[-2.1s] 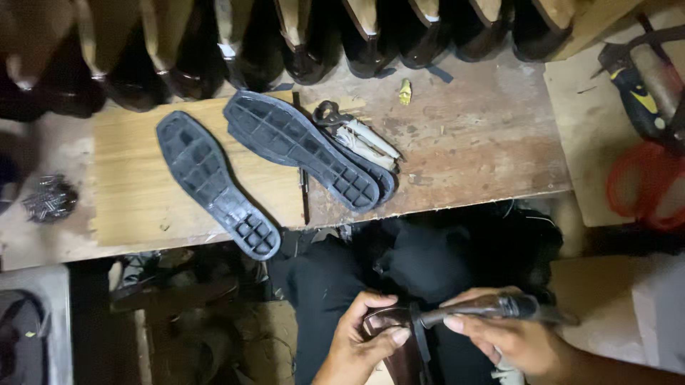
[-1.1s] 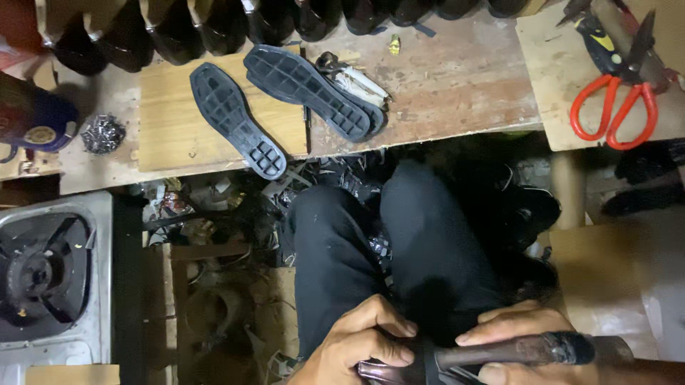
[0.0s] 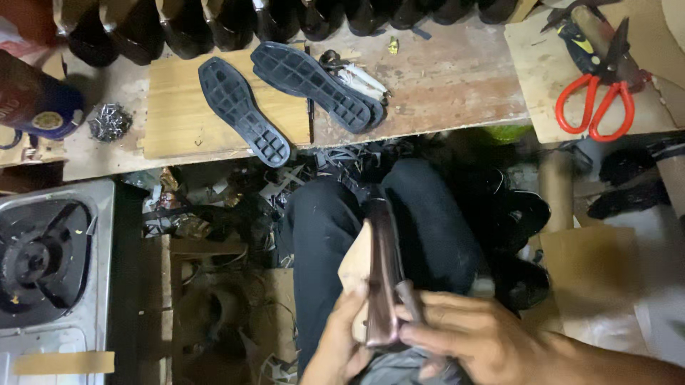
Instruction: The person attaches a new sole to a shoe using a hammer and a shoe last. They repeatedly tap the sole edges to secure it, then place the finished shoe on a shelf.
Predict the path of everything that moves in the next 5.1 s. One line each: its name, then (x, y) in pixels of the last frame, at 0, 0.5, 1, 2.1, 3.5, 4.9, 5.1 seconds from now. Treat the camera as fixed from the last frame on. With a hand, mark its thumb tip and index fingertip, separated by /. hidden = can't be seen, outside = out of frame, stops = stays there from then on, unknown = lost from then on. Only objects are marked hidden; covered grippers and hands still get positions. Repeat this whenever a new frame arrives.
hammer with white-wrapped handle: (433, 348) (485, 300) (473, 271) (471, 316) (447, 235) outside (468, 205)
glossy brown shoe on last with black sole attached: (377, 278) (388, 264) (384, 251) (402, 249) (383, 204) (396, 194) (391, 195)
left hand: (361, 286)/(386, 279) (377, 270)/(393, 265) (378, 259)/(387, 252) (370, 259)/(372, 234) (345, 215)/(334, 201) (393, 232)/(390, 160) (392, 232)/(389, 159)
right hand: (423, 372)/(405, 325) (455, 279)/(440, 273) (440, 266)/(430, 265) (461, 344)/(469, 316) (427, 252)/(435, 230) (609, 282)/(622, 236) (454, 231)/(464, 225)

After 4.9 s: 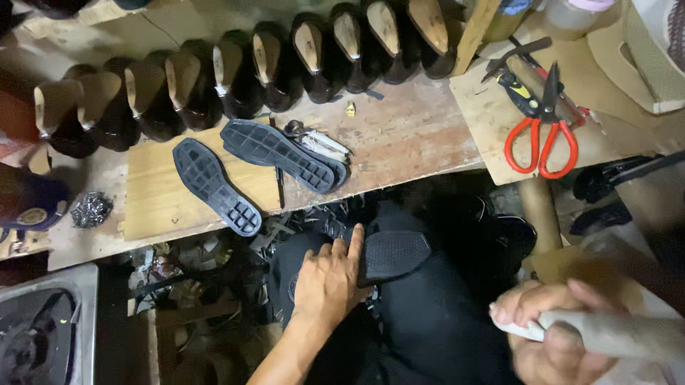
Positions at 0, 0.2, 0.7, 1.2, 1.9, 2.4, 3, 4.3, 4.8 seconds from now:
hammer with white-wrapped handle: (626, 336) (433, 267) (470, 304) (479, 281) (454, 145) (447, 145) stops
glossy brown shoe on last with black sole attached: (366, 259) (361, 261) (360, 258) (360, 258) (375, 299) (409, 306) (401, 307) hidden hidden
left hand: (368, 297)/(356, 227) (367, 298)/(355, 227) (364, 292)/(351, 221) (363, 296)/(353, 224) (378, 331)/(370, 266) (362, 302)/(353, 247) (355, 288)/(352, 261) unknown
right hand: (562, 348)/(567, 299) (427, 288)/(437, 279) (453, 316)/(458, 293) (470, 294)/(468, 285) (446, 201)/(454, 167) (434, 331)/(434, 323) (442, 325)/(439, 299) unknown

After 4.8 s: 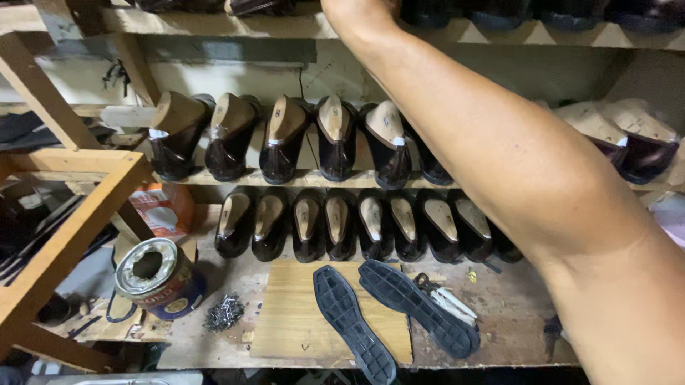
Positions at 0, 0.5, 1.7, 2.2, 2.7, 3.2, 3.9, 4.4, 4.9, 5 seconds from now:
brown shoe on last with tan underside: (257, 5) hidden outside (247, 187) outside outside outside outside outside outside

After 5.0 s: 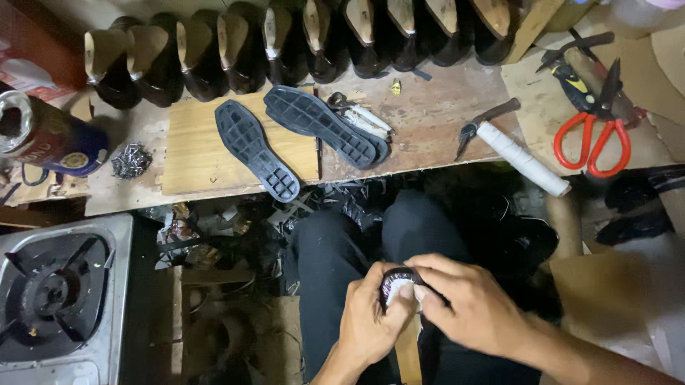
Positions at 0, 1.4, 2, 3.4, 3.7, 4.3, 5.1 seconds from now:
brown shoe on last with tan underside: (408, 342) (375, 308) (379, 312) (421, 343) (422, 348) (432, 363) (412, 371)
black rubber sole: (321, 125) (324, 119) (406, 118) (436, 346) (439, 347) (444, 368) outside
left hand: (409, 289)/(406, 280) (358, 255)/(362, 250) (341, 262)/(349, 250) (340, 304)/(396, 265) (346, 317)/(397, 269) (402, 336)/(390, 286) (380, 358)/(384, 337)
right hand: (420, 291)/(409, 272) (342, 172)/(342, 151) (416, 150)/(411, 118) (447, 345)/(442, 329) (447, 344)/(440, 326) (451, 365)/(447, 341) outside/(417, 372)

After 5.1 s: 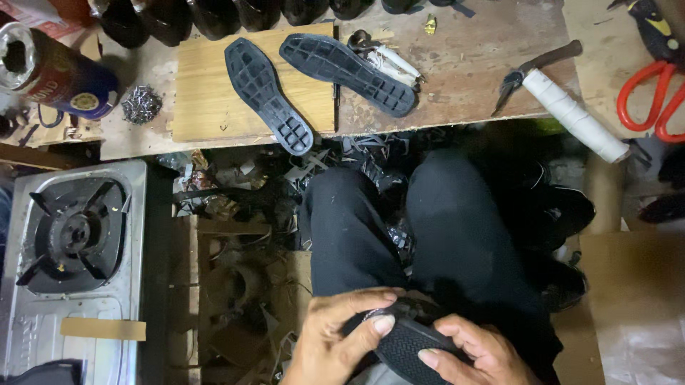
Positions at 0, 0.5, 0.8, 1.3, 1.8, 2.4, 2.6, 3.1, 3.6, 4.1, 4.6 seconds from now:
brown shoe on last with tan underside: (420, 337) (420, 332) (422, 327) (421, 327) (420, 327) (410, 323) (413, 328) (418, 329) (425, 255) (422, 242) (425, 230)
black rubber sole: (423, 357) (420, 362) (422, 360) (419, 363) (417, 363) (403, 350) (404, 356) (417, 357) (442, 271) (425, 270) (429, 260)
left hand: (385, 323)/(392, 302) (382, 333)/(382, 316) (386, 345)/(392, 313) (392, 334)/(394, 318) (393, 338)/(389, 325) (356, 328)/(354, 324) (362, 331)/(350, 324) (387, 337)/(373, 318) (419, 302)/(398, 267) (408, 249)/(397, 220) (418, 227)/(400, 216)
right hand: (429, 359)/(425, 337) (421, 364)/(421, 346) (421, 363)/(424, 347) (418, 362)/(427, 352) (415, 362)/(421, 354) (417, 356)/(427, 356) (431, 364)/(435, 356) (438, 362)/(447, 351) (456, 245)/(460, 207) (435, 253)/(444, 229) (440, 249)/(448, 228)

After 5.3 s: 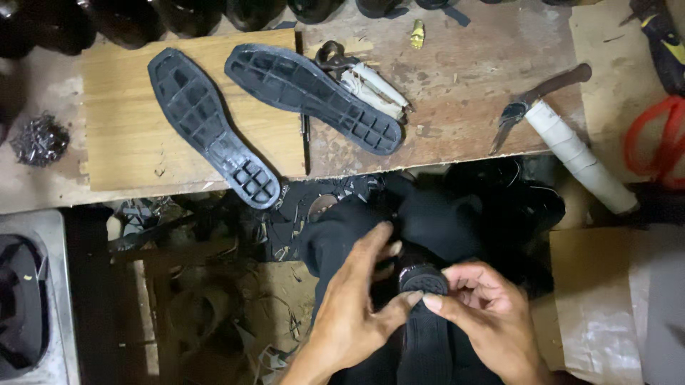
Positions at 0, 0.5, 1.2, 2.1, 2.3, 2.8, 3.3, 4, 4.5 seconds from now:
brown shoe on last with tan underside: (417, 305) (436, 347) outside outside outside outside outside outside outside
black rubber sole: (425, 326) (439, 384) outside outside outside outside outside outside outside
left hand: (409, 303)/(394, 254) (451, 378)/(432, 329) outside outside outside outside outside outside outside
right hand: (436, 299)/(442, 280) (457, 351)/(464, 327) outside outside outside outside outside outside outside

